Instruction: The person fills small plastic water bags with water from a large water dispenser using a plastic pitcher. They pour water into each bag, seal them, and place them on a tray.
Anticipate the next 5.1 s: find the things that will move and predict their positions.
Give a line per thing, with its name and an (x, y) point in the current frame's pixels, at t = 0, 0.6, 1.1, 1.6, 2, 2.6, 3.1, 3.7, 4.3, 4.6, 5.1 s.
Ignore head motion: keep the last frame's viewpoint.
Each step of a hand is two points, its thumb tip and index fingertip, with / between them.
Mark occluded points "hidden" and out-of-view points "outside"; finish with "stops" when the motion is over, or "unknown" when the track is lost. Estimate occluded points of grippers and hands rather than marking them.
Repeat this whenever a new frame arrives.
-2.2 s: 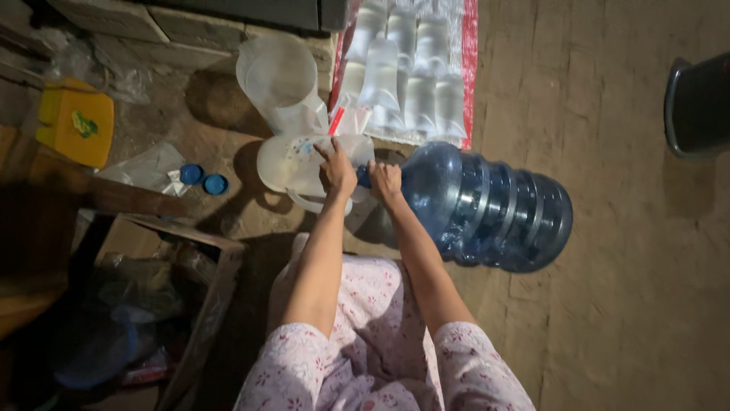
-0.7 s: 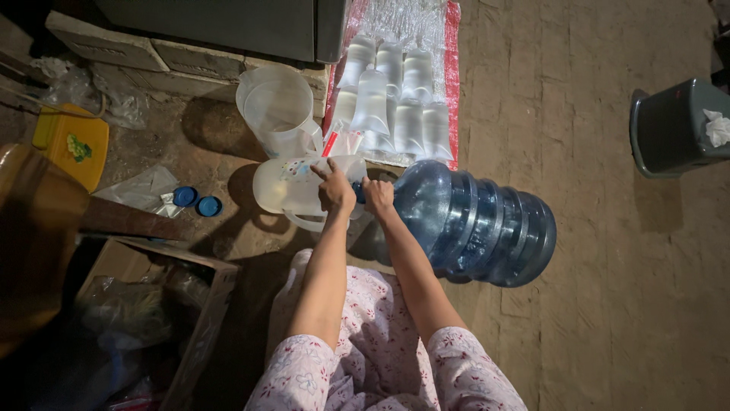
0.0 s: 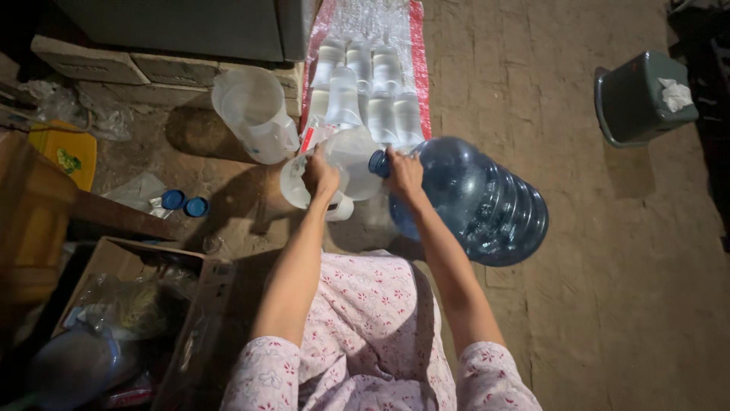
large blue water jug: (468, 200) (530, 214) (552, 229) (561, 231) (568, 240) stops
small plastic pitcher with printed pattern: (336, 171) (465, 169) (513, 179) (514, 188) (486, 183) (437, 190) stops
pack of plastic bags with red label: (314, 138) (314, 138) (314, 138) (314, 138) (314, 138) (314, 138) (314, 138) (318, 141) (331, 154) (338, 170) (357, 174)
left hand: (333, 166)/(317, 139) (424, 178)/(420, 145) (469, 188)/(464, 156) (476, 194)/(469, 166) (454, 190)/(445, 165) (415, 193)/(403, 166) (360, 173)/(357, 174) (327, 162)/(323, 151) (326, 157)/(314, 149) (337, 139)/(321, 141) (362, 146)/(352, 142)
right hand: (386, 177)/(389, 148) (522, 176)/(543, 154) (591, 207)/(615, 193) (592, 208)/(660, 226) (486, 201)/(504, 198) (452, 205)/(461, 196) (392, 156)/(399, 156) (331, 145)/(334, 135) (332, 150)/(339, 152) (342, 159)/(354, 143) (368, 140)/(372, 137)

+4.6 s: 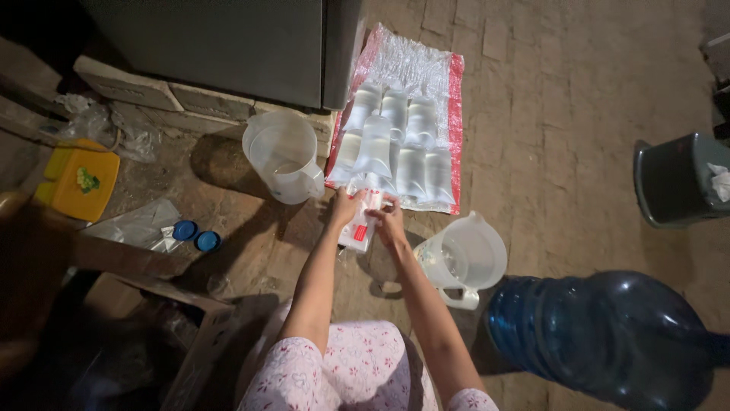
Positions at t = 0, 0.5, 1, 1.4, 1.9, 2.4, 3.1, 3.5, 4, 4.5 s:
pack of plastic bags with red label: (362, 220) (384, 233) (407, 237) (398, 235) (369, 207) (360, 200) (351, 179) stops
empty clear plastic bag: hidden hidden (425, 204) (442, 183) (437, 210) (379, 228) (370, 223) (379, 225) (407, 223) (411, 223)
left hand: (364, 188)/(348, 186) (392, 207)/(382, 200) (405, 213)/(404, 201) (396, 213)/(394, 200) (364, 193)/(359, 189) (355, 183)/(351, 172) (359, 189)/(355, 189) (391, 197)/(378, 210) (390, 185)/(380, 181) (372, 192)/(358, 185)
right hand: (368, 211)/(381, 195) (400, 202)/(404, 198) (440, 198)/(439, 198) (496, 174)/(489, 174) (438, 181)/(448, 178) (376, 195)/(372, 195) (375, 176)/(378, 164) (405, 179)/(393, 169) (415, 231)/(413, 224) (460, 235)/(456, 237)

